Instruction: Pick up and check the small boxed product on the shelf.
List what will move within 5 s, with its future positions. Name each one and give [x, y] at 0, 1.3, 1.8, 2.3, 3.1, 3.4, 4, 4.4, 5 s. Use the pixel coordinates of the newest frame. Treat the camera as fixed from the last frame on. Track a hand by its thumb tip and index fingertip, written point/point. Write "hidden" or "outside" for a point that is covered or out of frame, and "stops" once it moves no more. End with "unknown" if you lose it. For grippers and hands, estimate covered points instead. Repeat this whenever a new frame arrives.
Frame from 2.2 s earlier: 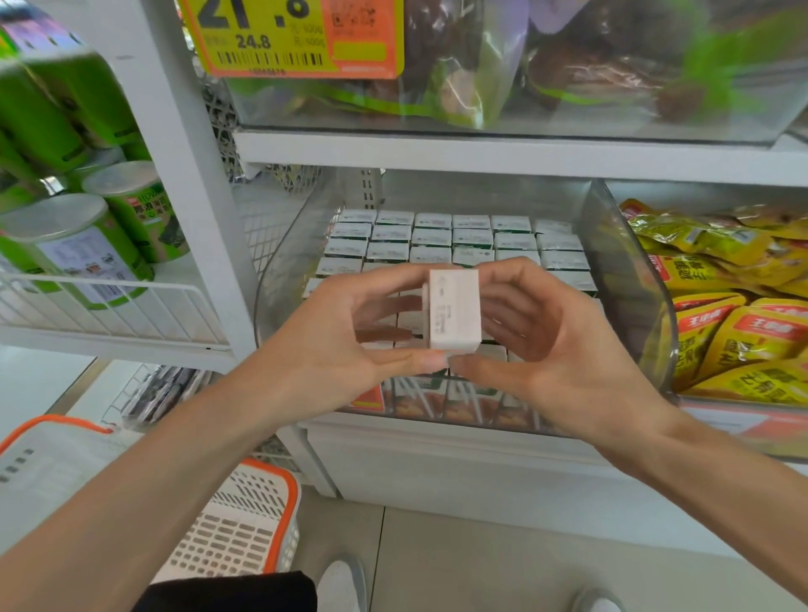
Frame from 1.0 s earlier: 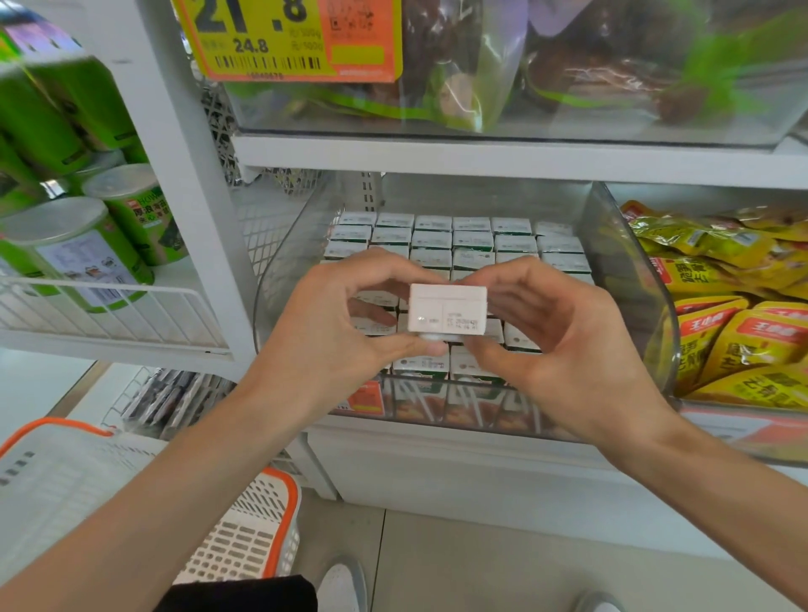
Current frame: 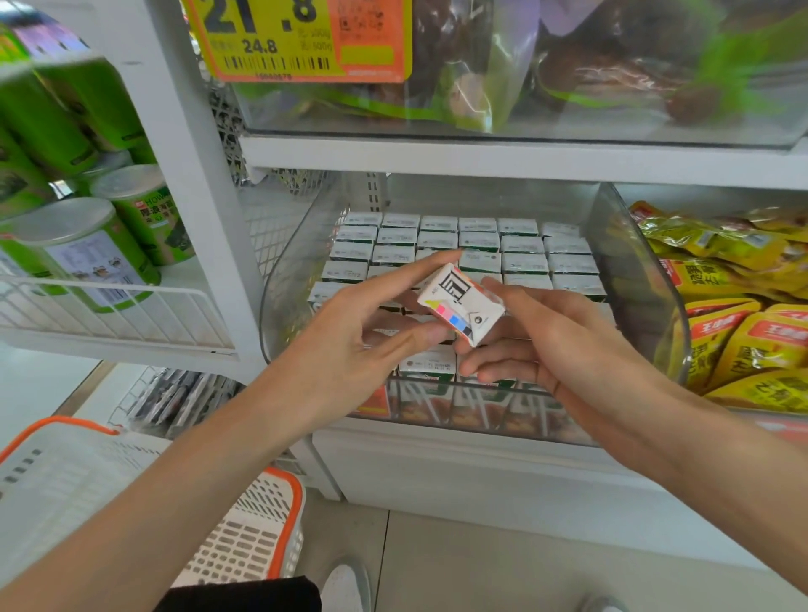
small apple juice carton: [460, 304] [374, 303] [304, 289] [306, 318] [317, 320] [317, 320] hidden hidden hidden
small apple juice carton: hidden hidden hidden [321, 290] [333, 294] [332, 279] [412, 307] [441, 308] [442, 313]
left hand: [443, 327]/[459, 250] [374, 347]/[365, 288] [290, 342]/[286, 320] [279, 337]/[277, 317] [288, 332]/[286, 314] [302, 320]/[295, 305] [395, 337]/[409, 293] [432, 325]/[448, 295] [412, 317]/[447, 315]
right hand: [483, 280]/[456, 314] [383, 322]/[384, 268] [315, 291]/[316, 249] [324, 327]/[316, 302] [339, 302]/[343, 278] [341, 284]/[343, 266] [453, 299]/[443, 253] [479, 328]/[478, 300] [473, 322]/[478, 296]

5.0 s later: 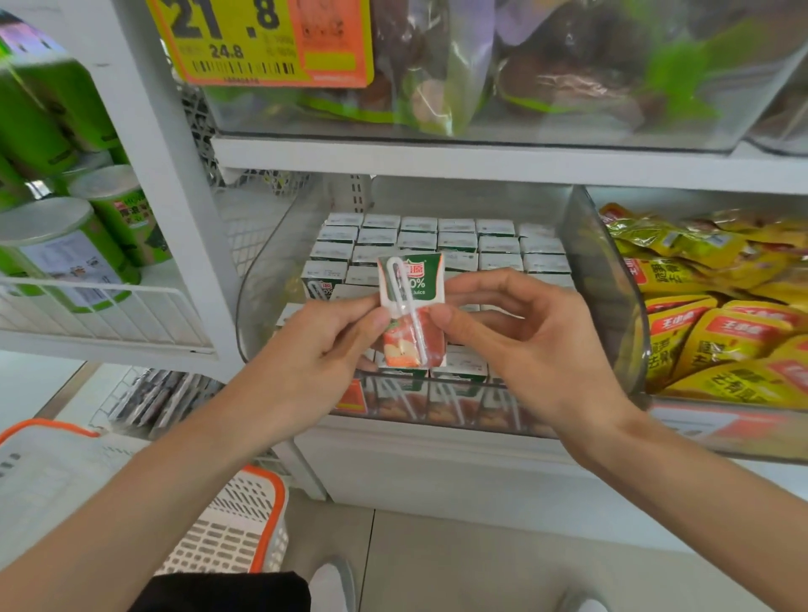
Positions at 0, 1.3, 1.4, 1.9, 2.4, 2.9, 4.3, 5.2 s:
small apple juice carton: [413, 310] [412, 315] [411, 316] [406, 313] [418, 314] [428, 303] [440, 291] [413, 293]
left hand: [384, 314]/[420, 312] [399, 319]/[420, 284] [399, 319]/[420, 284] [402, 326]/[389, 274] [395, 302]/[413, 267] [392, 293]/[415, 265] [394, 288]/[418, 249] [353, 329]/[359, 255]
right hand: [442, 319]/[448, 293] [427, 327]/[416, 294] [427, 327]/[418, 294] [441, 309]/[427, 301] [435, 318]/[435, 286] [457, 304]/[451, 288] [460, 285]/[458, 248] [404, 288]/[425, 262]

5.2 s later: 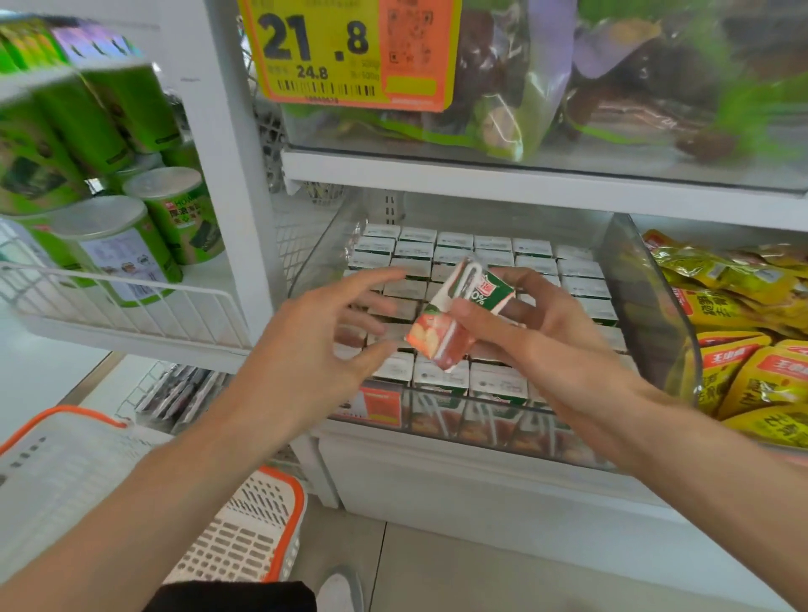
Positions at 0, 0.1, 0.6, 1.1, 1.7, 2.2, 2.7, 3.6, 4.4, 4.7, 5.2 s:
small apple juice carton: [460, 312] [436, 303] [348, 263] [347, 280] [352, 301] stops
small apple juice carton: [399, 309] [399, 309] [399, 309] [399, 309] [399, 309] [395, 306] [407, 282] [473, 345] [476, 338] [478, 338] [457, 330]
left hand: [397, 343]/[409, 270] [346, 328]/[364, 283] [324, 325]/[332, 291] [325, 324]/[331, 290] [328, 322]/[334, 290] [336, 323]/[345, 291] [381, 314]/[371, 247] [437, 340]/[476, 314] [465, 346]/[485, 310] [457, 335]/[483, 314] [455, 334]/[437, 313]
right hand: [453, 307]/[470, 280] [430, 303]/[447, 277] [338, 271]/[357, 228] [346, 297]/[352, 260] [391, 315]/[387, 297] [397, 316]/[408, 302] [425, 277]/[424, 238] [514, 345]/[509, 323] [484, 356]/[482, 309] [487, 352]/[484, 314] [487, 352]/[488, 306]

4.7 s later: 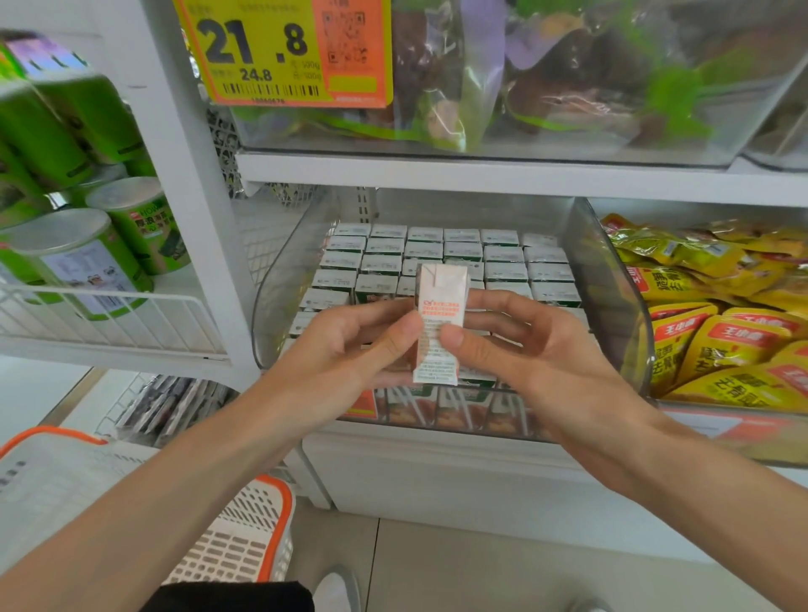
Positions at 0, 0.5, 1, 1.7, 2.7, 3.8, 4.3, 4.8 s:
small apple juice carton: [439, 324] [420, 318] [435, 306] [464, 326] [449, 318] [458, 320] [443, 315] [396, 304]
left hand: [419, 322]/[444, 302] [417, 322]/[402, 304] [404, 311]/[416, 290] [431, 328]/[433, 312] [436, 352]/[424, 293] [417, 300]/[450, 269] [414, 296]/[437, 258] [390, 334]/[390, 274]
right hand: [447, 337]/[446, 302] [446, 337]/[449, 293] [460, 315]/[462, 291] [436, 343]/[439, 316] [460, 350]/[451, 287] [474, 293]/[448, 310] [462, 287]/[456, 290] [406, 324]/[407, 276]

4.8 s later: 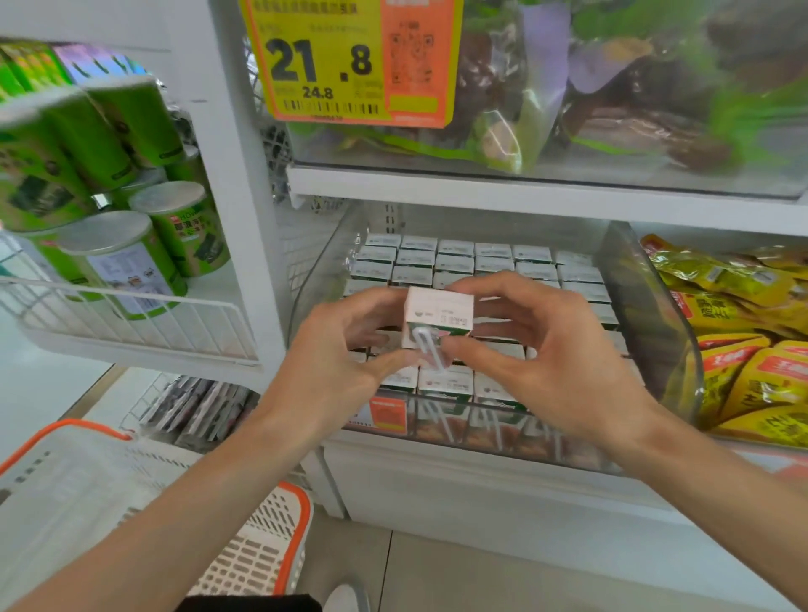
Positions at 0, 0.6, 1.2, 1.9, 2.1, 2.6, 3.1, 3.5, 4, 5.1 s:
small apple juice carton: [437, 322] [398, 288] [402, 316] [402, 316] [402, 316] [402, 316] hidden hidden hidden hidden
small apple juice carton: hidden hidden [447, 321] [445, 323] [447, 324] [453, 302] [468, 334] [477, 339] [488, 338] [492, 334]
left hand: [427, 351]/[432, 291] [361, 348]/[373, 315] [374, 354]/[388, 327] [382, 356]/[398, 334] [382, 355]/[398, 336] [385, 350]/[398, 322] [440, 333]/[464, 309] [449, 336]/[466, 321] [462, 352]/[472, 317] [468, 352]/[469, 307]
right hand: [446, 342]/[449, 294] [410, 285]/[402, 251] [433, 324]/[427, 314] [447, 326]/[448, 319] [447, 329]/[443, 311] [454, 304]/[455, 282] [510, 333]/[511, 281] [516, 340]/[512, 329] [521, 333]/[508, 341] [521, 340]/[496, 325]

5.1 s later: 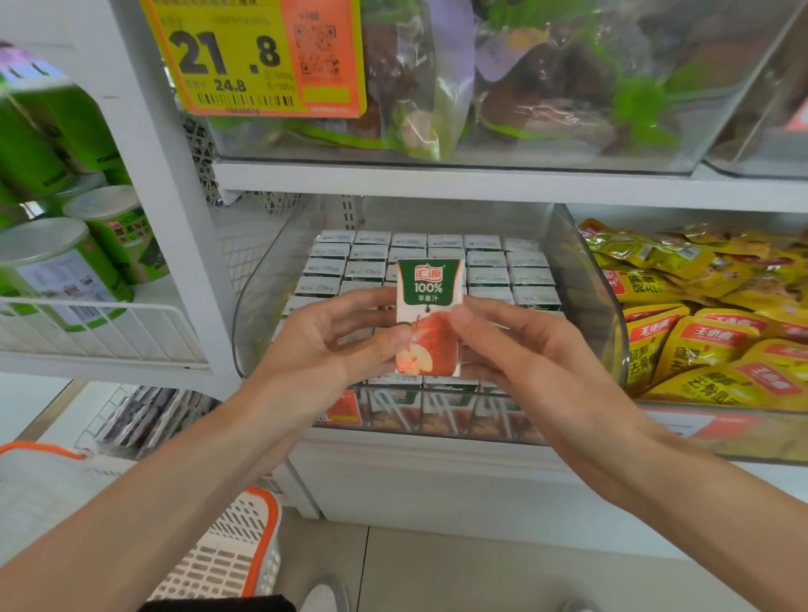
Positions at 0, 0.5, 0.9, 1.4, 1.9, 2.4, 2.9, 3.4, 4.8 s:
small apple juice carton: [428, 318] [437, 319] [431, 325] [421, 322] [424, 320] [437, 312] [436, 293] [431, 308] [396, 308]
left hand: [405, 337]/[407, 294] [408, 336]/[411, 305] [423, 342]/[434, 301] [413, 377]/[412, 293] [409, 376]/[410, 296] [402, 311]/[424, 270] [393, 305]/[421, 265] [406, 315]/[409, 260] [346, 344]/[366, 333]
right hand: [456, 322]/[435, 310] [460, 327]/[454, 309] [441, 329]/[430, 322] [437, 376]/[434, 302] [432, 371]/[430, 297] [456, 276]/[434, 289] [465, 281]/[412, 311] [446, 281]/[413, 313] [407, 318]/[394, 289]

